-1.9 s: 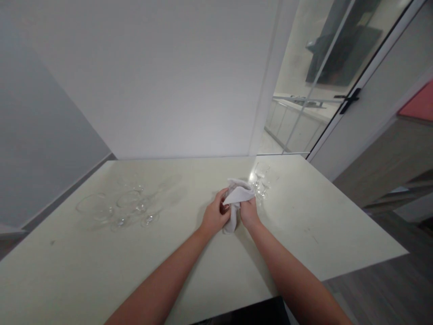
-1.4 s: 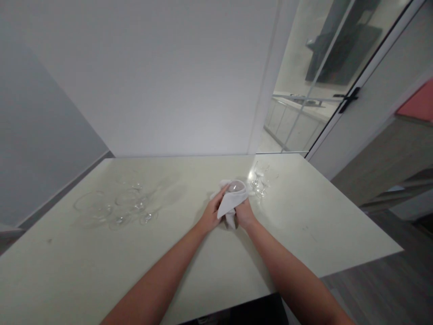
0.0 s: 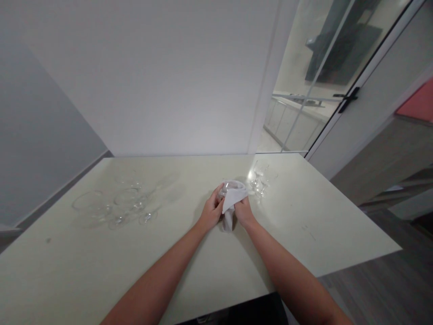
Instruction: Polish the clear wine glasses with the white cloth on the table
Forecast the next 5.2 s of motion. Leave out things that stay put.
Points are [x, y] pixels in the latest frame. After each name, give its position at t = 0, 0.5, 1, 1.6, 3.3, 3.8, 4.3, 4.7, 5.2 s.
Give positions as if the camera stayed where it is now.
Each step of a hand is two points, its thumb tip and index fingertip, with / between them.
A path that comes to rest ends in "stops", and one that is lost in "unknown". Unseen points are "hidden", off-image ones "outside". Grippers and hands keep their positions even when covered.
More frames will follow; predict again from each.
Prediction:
clear wine glass: [229, 192] [229, 192] [229, 193] [228, 192] [229, 198] [230, 195] [230, 197] [228, 198] [219, 192]
left hand: [227, 198]/[224, 185] [227, 198]/[224, 185] [228, 198]/[225, 186] [227, 198]/[225, 185] [234, 206]/[229, 191] [229, 207]/[224, 189] [231, 201]/[233, 197] [229, 201]/[228, 194] [224, 199]/[218, 183]

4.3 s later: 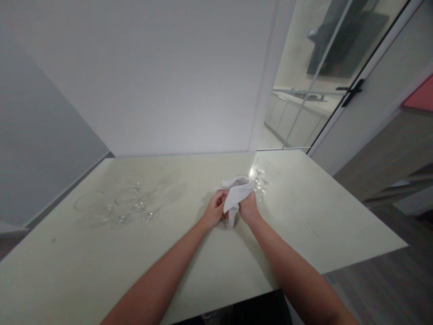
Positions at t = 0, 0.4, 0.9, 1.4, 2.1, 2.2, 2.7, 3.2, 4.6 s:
white cloth: [236, 195] [233, 195] [231, 200] [224, 217] [224, 214] [222, 212] [221, 211] [220, 212] [225, 211]
clear wine glass: [231, 196] [229, 197] [220, 191] stops
left hand: [233, 200]/[235, 196] [230, 200]/[230, 192] [225, 198]/[218, 181] [215, 190]/[223, 186] [215, 188]/[220, 186] [219, 190]/[220, 186] [212, 187]/[220, 184] [212, 187]/[221, 184] [226, 194]/[219, 184]
right hand: [232, 194]/[234, 193] [229, 199]/[225, 198] [222, 204]/[214, 200] [219, 207]/[217, 204] [221, 202]/[218, 199] [219, 204]/[217, 201] [219, 203]/[216, 201] [218, 203]/[214, 199] [223, 200]/[213, 196]

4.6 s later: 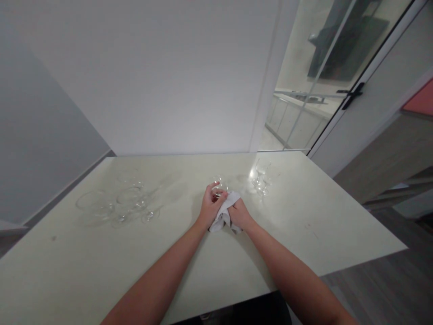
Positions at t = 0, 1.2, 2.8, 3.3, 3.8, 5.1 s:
white cloth: [225, 211] [228, 205] hidden [234, 201] hidden [228, 207]
clear wine glass: [219, 190] [211, 193] [224, 196] [225, 197] [226, 195] [228, 192]
left hand: [227, 194]/[219, 184] [223, 193]/[213, 184] [224, 207]/[228, 185] [228, 204]/[229, 186] [228, 203]/[229, 184] [230, 199]/[225, 180]

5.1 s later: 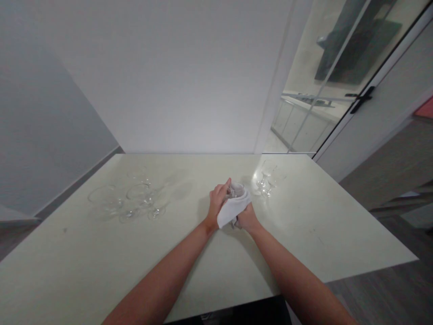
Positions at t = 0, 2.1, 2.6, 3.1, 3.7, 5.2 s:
white cloth: [233, 208] hidden hidden [225, 203] [225, 203] [231, 212]
clear wine glass: [233, 193] [275, 200] [277, 199] [279, 197] [277, 196] [282, 195]
clear wine glass: [143, 198] [143, 198] [143, 198] [143, 198] [143, 198] [184, 194]
left hand: [235, 200]/[230, 181] [283, 226]/[270, 216] [298, 235]/[280, 214] [298, 229]/[279, 211] [297, 229]/[279, 210] [198, 196]/[181, 178]

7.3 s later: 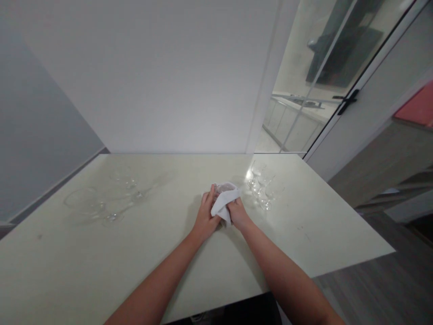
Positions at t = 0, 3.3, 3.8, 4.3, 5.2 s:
white cloth: [224, 200] [234, 205] stops
right hand: [221, 197]/[221, 191] [236, 190]/[224, 192] [229, 195]/[220, 194] unknown

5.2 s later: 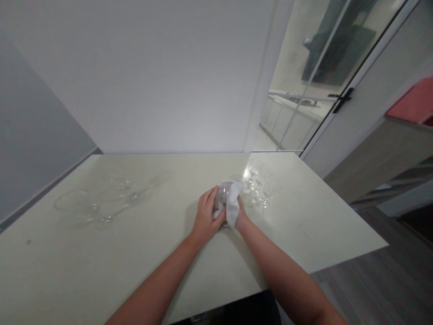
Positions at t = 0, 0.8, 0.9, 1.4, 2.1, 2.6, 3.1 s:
white cloth: [233, 202] [224, 202] [222, 203] [221, 203] [225, 195] [219, 200] [218, 204]
clear wine glass: [223, 200] [218, 198] [219, 197] [218, 196] [213, 193] [215, 197] [211, 199]
left hand: [226, 209]/[218, 187] [211, 201]/[213, 191] [212, 202]/[215, 190] [220, 210]/[210, 186] [217, 206]/[202, 183] [217, 206]/[209, 183] [215, 206]/[220, 188]
right hand: [230, 190]/[222, 189] [217, 203]/[221, 190] [216, 205]/[219, 190] [217, 200]/[218, 194] [222, 193]/[219, 191] [213, 204]/[221, 186] [213, 207]/[213, 197]

